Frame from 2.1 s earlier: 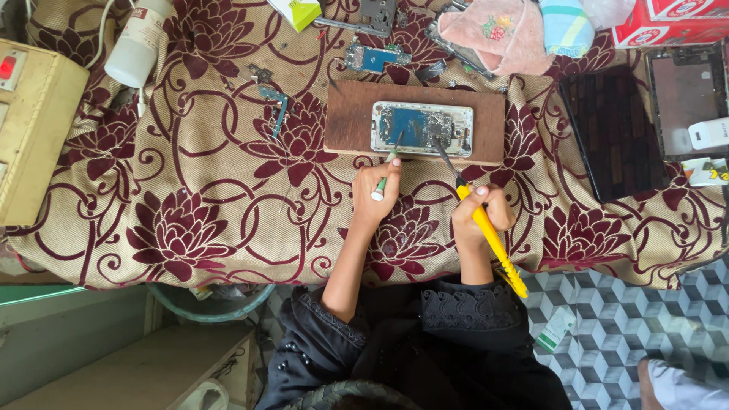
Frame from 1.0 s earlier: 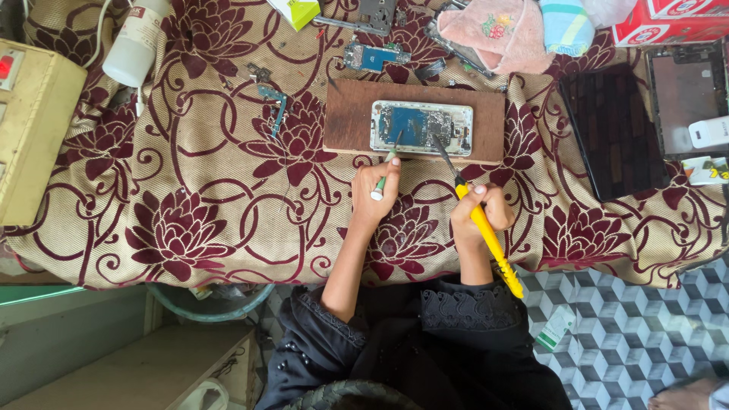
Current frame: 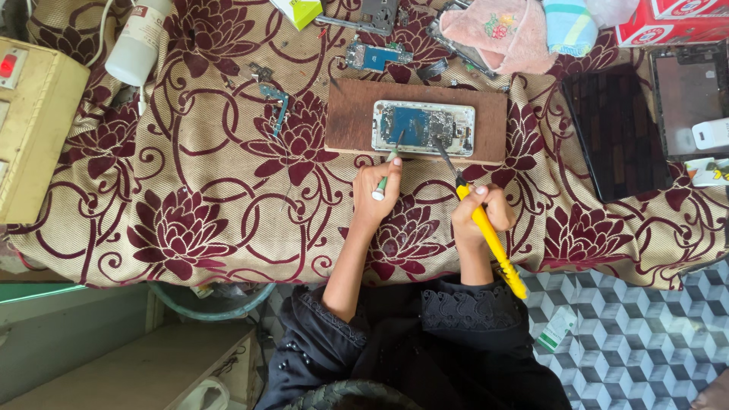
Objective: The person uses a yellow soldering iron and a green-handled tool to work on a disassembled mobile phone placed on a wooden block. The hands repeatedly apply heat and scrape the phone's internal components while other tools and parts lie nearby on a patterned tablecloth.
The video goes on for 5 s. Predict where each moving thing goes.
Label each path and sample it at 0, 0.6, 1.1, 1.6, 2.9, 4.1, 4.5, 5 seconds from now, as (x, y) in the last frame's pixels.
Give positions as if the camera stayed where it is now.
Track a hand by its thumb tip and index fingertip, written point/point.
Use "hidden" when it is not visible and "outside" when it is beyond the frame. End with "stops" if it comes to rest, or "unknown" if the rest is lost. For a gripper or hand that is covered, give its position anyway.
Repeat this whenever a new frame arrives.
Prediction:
right hand: (483, 184)/(478, 200) (482, 183)/(476, 200) (480, 180)/(474, 196) (477, 182)/(473, 200) (479, 177)/(474, 195) (489, 170)/(483, 190) (490, 169)/(484, 188) (494, 168)/(485, 184)

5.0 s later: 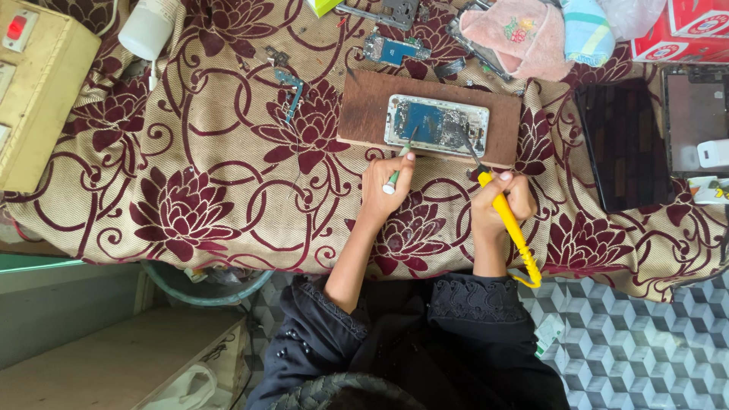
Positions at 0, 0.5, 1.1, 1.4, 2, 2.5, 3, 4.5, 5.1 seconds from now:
yellow soldering iron: (499, 203) (499, 201) (499, 200) (498, 200) (498, 195) (483, 198) (475, 202) (486, 218) (481, 219)
green-handled screwdriver: (399, 166) (399, 166) (399, 166) (399, 166) (393, 165) (406, 176) stops
left hand: (410, 155)/(399, 184) (410, 154)/(400, 183) (410, 154)/(399, 184) (410, 155)/(400, 183) (394, 153)/(405, 175) (416, 168)/(414, 168) (424, 158)/(418, 165) (416, 157)/(412, 185) (416, 157)/(412, 185)
right hand: (509, 168)/(497, 184) (508, 166)/(498, 182) (508, 165)/(496, 178) (507, 164)/(496, 180) (503, 162)/(496, 177) (487, 166)/(480, 183) (480, 170)/(476, 192) (479, 194)/(473, 186) (474, 196)/(469, 188)

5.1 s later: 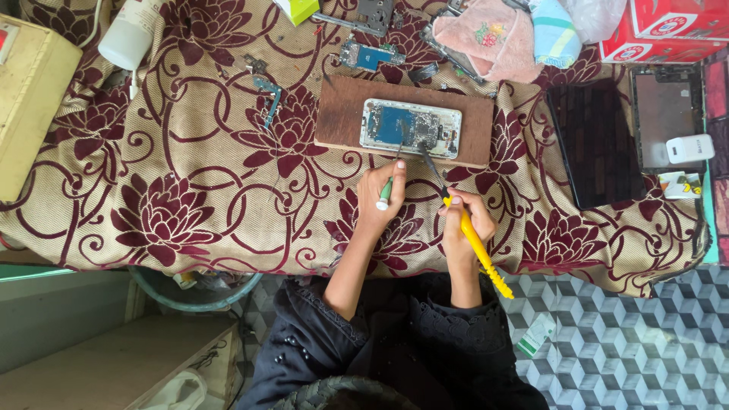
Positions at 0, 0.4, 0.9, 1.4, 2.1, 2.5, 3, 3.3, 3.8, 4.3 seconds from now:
yellow soldering iron: (464, 221) (457, 223) stops

